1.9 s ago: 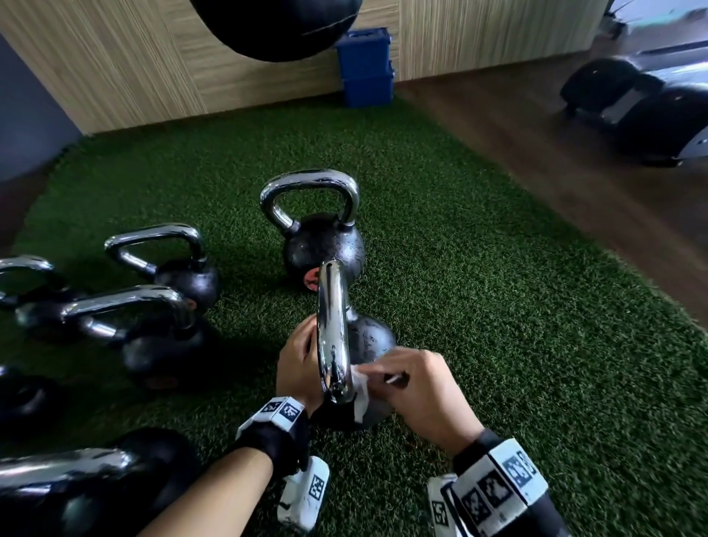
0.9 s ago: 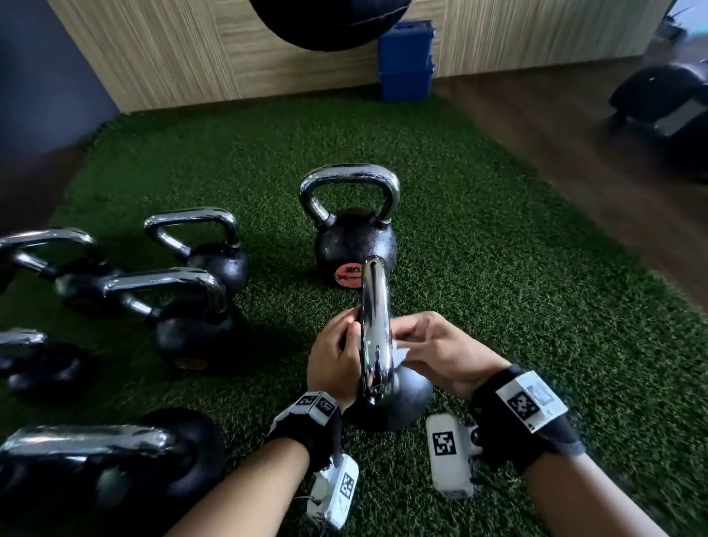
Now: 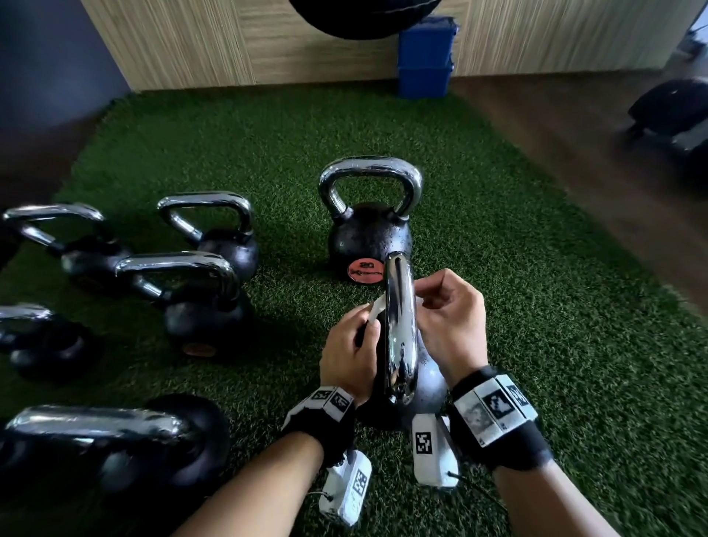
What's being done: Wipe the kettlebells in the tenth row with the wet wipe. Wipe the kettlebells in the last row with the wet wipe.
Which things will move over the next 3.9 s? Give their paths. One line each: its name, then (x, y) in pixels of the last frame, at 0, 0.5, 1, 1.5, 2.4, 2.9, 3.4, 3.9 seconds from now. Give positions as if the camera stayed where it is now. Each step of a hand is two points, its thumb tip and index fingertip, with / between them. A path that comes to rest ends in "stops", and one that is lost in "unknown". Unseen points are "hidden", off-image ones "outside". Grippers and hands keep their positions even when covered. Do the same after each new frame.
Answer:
white wet wipe: (378, 307) (374, 300) hidden hidden (463, 310) (462, 280) (442, 181) (385, 145)
black kettlebell with chrome handle: (398, 363) (398, 361) (395, 363) (388, 359) (389, 363) (385, 325) stops
left hand: (373, 320)/(374, 306) (377, 316)/(387, 311) (373, 318)/(378, 266) (405, 287)/(411, 283) (351, 321)/(344, 301) (302, 265)/(306, 250) (360, 230)/(347, 225) (332, 233)/(322, 206)
right hand: (397, 297)/(411, 293) (406, 288)/(407, 293) (416, 340)/(397, 349) (371, 377)/(407, 364) (438, 320)/(436, 294) (464, 284)/(438, 265) (433, 195)/(434, 171) (387, 157)/(388, 136)

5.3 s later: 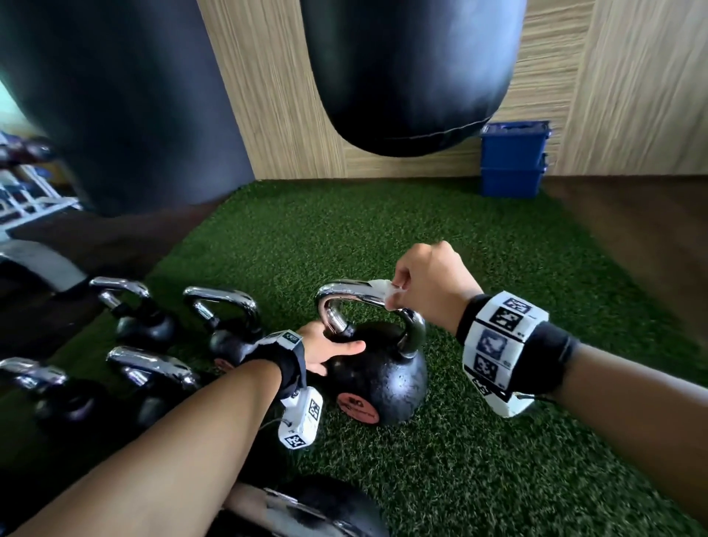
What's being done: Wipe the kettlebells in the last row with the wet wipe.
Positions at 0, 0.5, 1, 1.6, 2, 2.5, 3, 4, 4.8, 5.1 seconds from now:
white wet wipe: (384, 291) (418, 307) (425, 338) (383, 294) (367, 281) (379, 289) (330, 282) (327, 322) hidden hidden
left hand: (365, 344)/(335, 333) (362, 344)/(339, 335) (365, 343)/(342, 338) (363, 262)/(373, 271) (364, 276)/(376, 263) (374, 286)/(381, 266) (317, 282)/(328, 267) (336, 323)/(329, 340) (353, 320)/(357, 320) (358, 286)/(357, 303)
right hand: (385, 305)/(398, 290) (414, 327)/(433, 315) (411, 361)/(424, 355) (391, 319)/(389, 308) (368, 270)/(401, 247) (387, 354)/(400, 342) (388, 350)/(401, 343) (391, 360)/(417, 332) (388, 337)/(389, 332) (383, 339)/(398, 322)

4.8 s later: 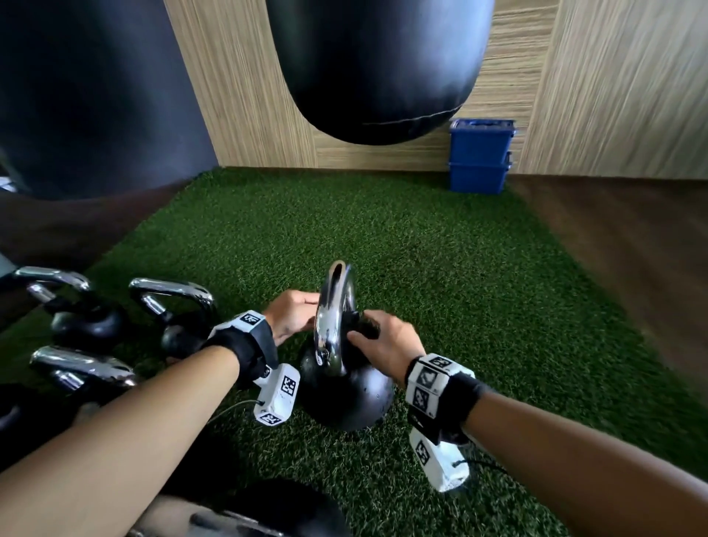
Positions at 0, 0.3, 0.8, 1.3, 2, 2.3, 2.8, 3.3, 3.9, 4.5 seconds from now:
white wet wipe: hidden hidden (337, 258) (317, 290) (314, 360) (318, 377) (320, 255) (372, 274) (352, 273) (343, 272)
left hand: (318, 314)/(323, 313) (323, 278)/(322, 295) (328, 277)/(333, 261) (312, 285)/(324, 279) (312, 371)/(307, 350) (325, 385)/(319, 367) (318, 259)/(319, 249) (287, 335)/(308, 289) (353, 407)/(358, 341) (351, 409)/(353, 345)
right hand: (354, 330)/(355, 325) (349, 333)/(365, 315) (350, 335)/(365, 316) (354, 342)/(362, 320) (367, 366)/(356, 334) (353, 356)/(357, 327) (326, 278)/(326, 245) (366, 276)/(373, 284) (344, 283)/(353, 289) (362, 290)/(347, 270)

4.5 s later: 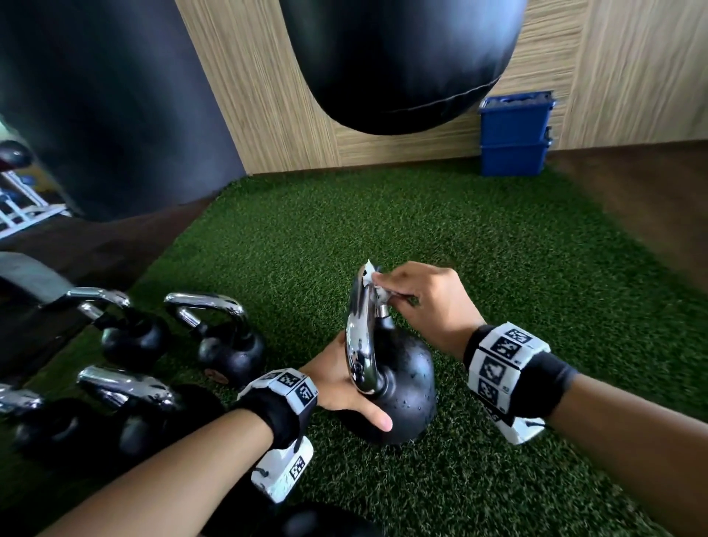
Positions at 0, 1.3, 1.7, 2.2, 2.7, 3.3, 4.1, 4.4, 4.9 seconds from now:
white wet wipe: (373, 277) (387, 379) (368, 371) (345, 362) (340, 322) (378, 298) hidden hidden hidden
black kettlebell with chrome handle: (384, 365) (381, 370) (381, 373) (378, 372) (378, 373) (379, 370) (376, 369) (379, 372) (374, 382)
left hand: (391, 424)/(389, 353) (392, 429)/(400, 366) (390, 430)/(392, 373) (389, 430)/(397, 352) (391, 429)/(404, 339) (390, 420)/(374, 369) (389, 423)/(390, 345) (367, 414)/(379, 346) (337, 296)/(390, 272)
right hand: (394, 294)/(377, 275) (384, 386)/(378, 366) (391, 354)/(378, 363) (378, 357)/(368, 355) (371, 341)/(357, 326) (370, 315)/(383, 301) (374, 287)/(387, 298) (375, 302)/(388, 318) (349, 318)/(352, 330)

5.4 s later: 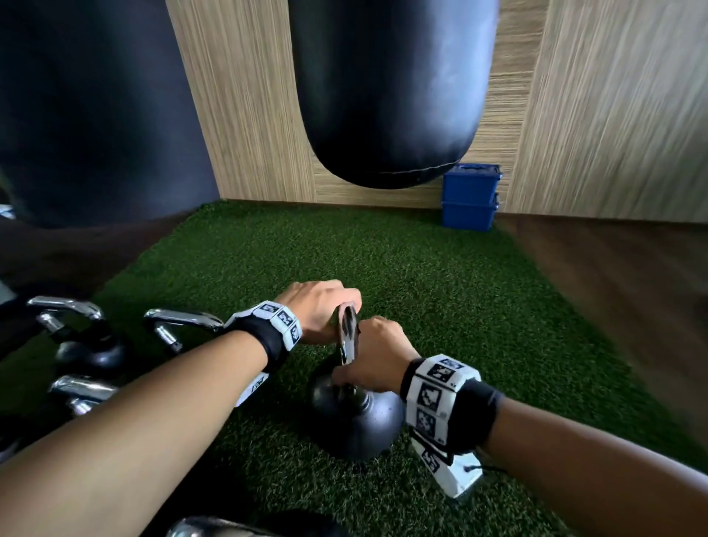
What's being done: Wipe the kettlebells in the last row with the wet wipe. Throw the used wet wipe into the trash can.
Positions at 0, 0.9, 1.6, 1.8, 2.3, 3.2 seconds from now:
black kettlebell with chrome handle: (355, 393) (350, 363) outside outside hidden hidden
left hand: (351, 325)/(352, 314) (312, 334)/(315, 317) outside unknown
right hand: (327, 377)/(359, 351) (389, 331)/(393, 335) unknown

